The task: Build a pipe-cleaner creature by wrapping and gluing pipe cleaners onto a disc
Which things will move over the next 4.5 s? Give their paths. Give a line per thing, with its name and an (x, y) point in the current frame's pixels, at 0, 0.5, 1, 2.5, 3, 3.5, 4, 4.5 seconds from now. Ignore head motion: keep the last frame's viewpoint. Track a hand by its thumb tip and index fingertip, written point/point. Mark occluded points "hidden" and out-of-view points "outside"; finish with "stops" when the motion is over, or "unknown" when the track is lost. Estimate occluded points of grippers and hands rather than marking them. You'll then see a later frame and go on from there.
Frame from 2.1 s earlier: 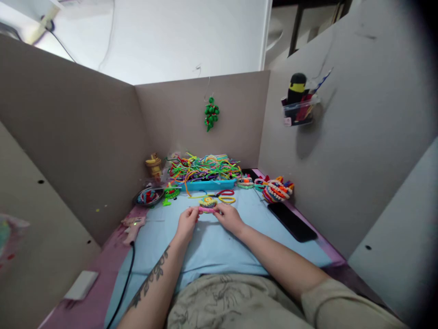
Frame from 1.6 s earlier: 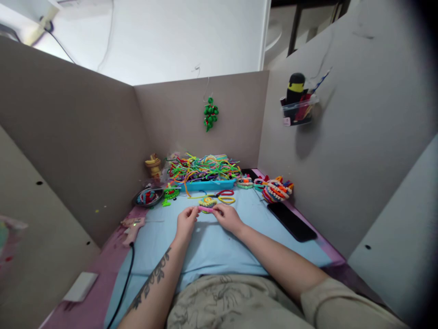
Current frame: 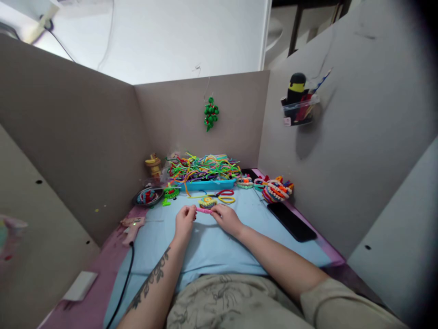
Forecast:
pink coiled pipe cleaner: (204, 211) (203, 211) (206, 212) (208, 214) (206, 213) (205, 202) (193, 207) (192, 208)
left hand: (195, 205)/(195, 213) (195, 206)/(195, 215) (206, 212)/(203, 206) (207, 214)/(207, 215) (204, 215)/(205, 219) (199, 209)/(188, 197) (205, 210)/(204, 209) (202, 208)/(200, 207)

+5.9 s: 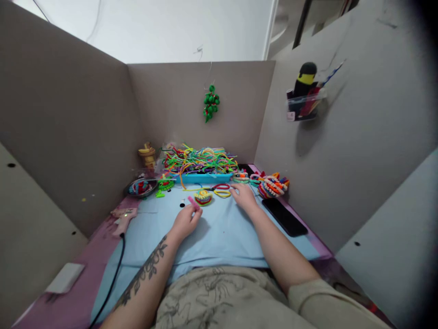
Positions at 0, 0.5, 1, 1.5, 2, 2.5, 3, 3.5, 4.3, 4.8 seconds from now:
pink coiled pipe cleaner: (194, 204) (208, 209) (203, 207) stops
left hand: (201, 210)/(201, 214) (206, 215)/(203, 217) (202, 210)/(203, 206) (197, 204)/(199, 208) (201, 209)/(202, 206) (201, 208)/(201, 203) (203, 210)/(202, 204) (200, 208)/(201, 210) stops
right hand: (231, 191)/(229, 187) (213, 204)/(211, 201) (205, 208)/(204, 204) (209, 204)/(208, 203) (205, 207)/(204, 205) (208, 205)/(207, 205) (206, 205)/(207, 204) (207, 205)/(208, 205) (205, 207)/(205, 207) (206, 207)/(205, 207)

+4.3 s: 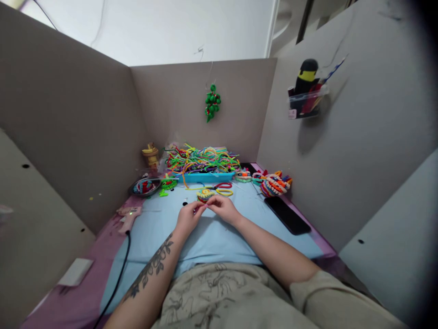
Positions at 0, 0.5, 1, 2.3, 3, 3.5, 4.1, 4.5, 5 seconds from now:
right hand: (207, 205)/(207, 205) (208, 206)/(207, 205) (213, 200)/(214, 199) (207, 205)/(207, 203) stops

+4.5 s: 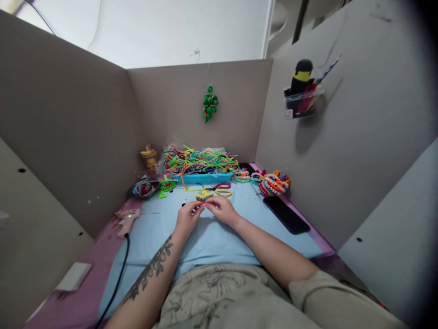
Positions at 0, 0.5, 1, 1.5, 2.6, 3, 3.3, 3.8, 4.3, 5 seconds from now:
pink coiled pipe cleaner: (204, 205) (204, 204) (203, 205) (204, 206) (203, 206) (204, 205) (211, 198) (213, 194) (215, 194) (218, 191)
left hand: (203, 208)/(204, 205) (202, 205)/(202, 205) (201, 206)/(203, 207) (201, 208)/(204, 208) (201, 207)/(203, 208) (201, 206)/(202, 207) (191, 200)/(194, 190) (201, 196)/(200, 188) (203, 194)/(195, 185) (200, 191)/(199, 186)
right hand: (205, 205)/(203, 204) (205, 205)/(205, 205) (205, 205)/(204, 205) (205, 206)/(204, 206) (204, 207)/(203, 208) (206, 205)/(205, 207) (212, 198)/(212, 200) (213, 195)/(213, 197) (215, 194)/(215, 196) (218, 192)/(218, 193)

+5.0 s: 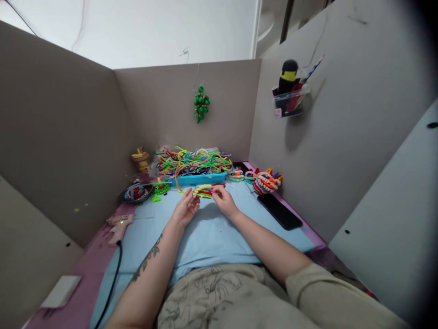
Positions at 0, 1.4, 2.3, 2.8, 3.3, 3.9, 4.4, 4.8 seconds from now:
pink coiled pipe cleaner: (213, 192) (207, 200) stops
right hand: (213, 193)/(213, 194) (205, 200)/(204, 201) (205, 201)/(203, 198) (204, 201)/(204, 198) (207, 200)/(205, 199) stops

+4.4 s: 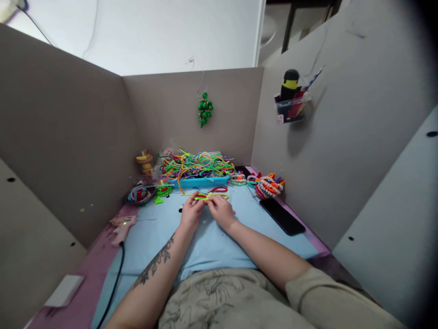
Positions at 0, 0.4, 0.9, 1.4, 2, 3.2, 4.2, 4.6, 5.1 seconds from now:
pink coiled pipe cleaner: (208, 202) (208, 202) (206, 201) (203, 199) stops
left hand: (204, 201)/(198, 192) (204, 200)/(198, 192) (201, 201)/(193, 191) (197, 199)/(192, 191) (199, 201)/(194, 189) (198, 201)/(192, 192) (207, 204)/(188, 189) (200, 198)/(184, 190) (198, 197)/(190, 191)

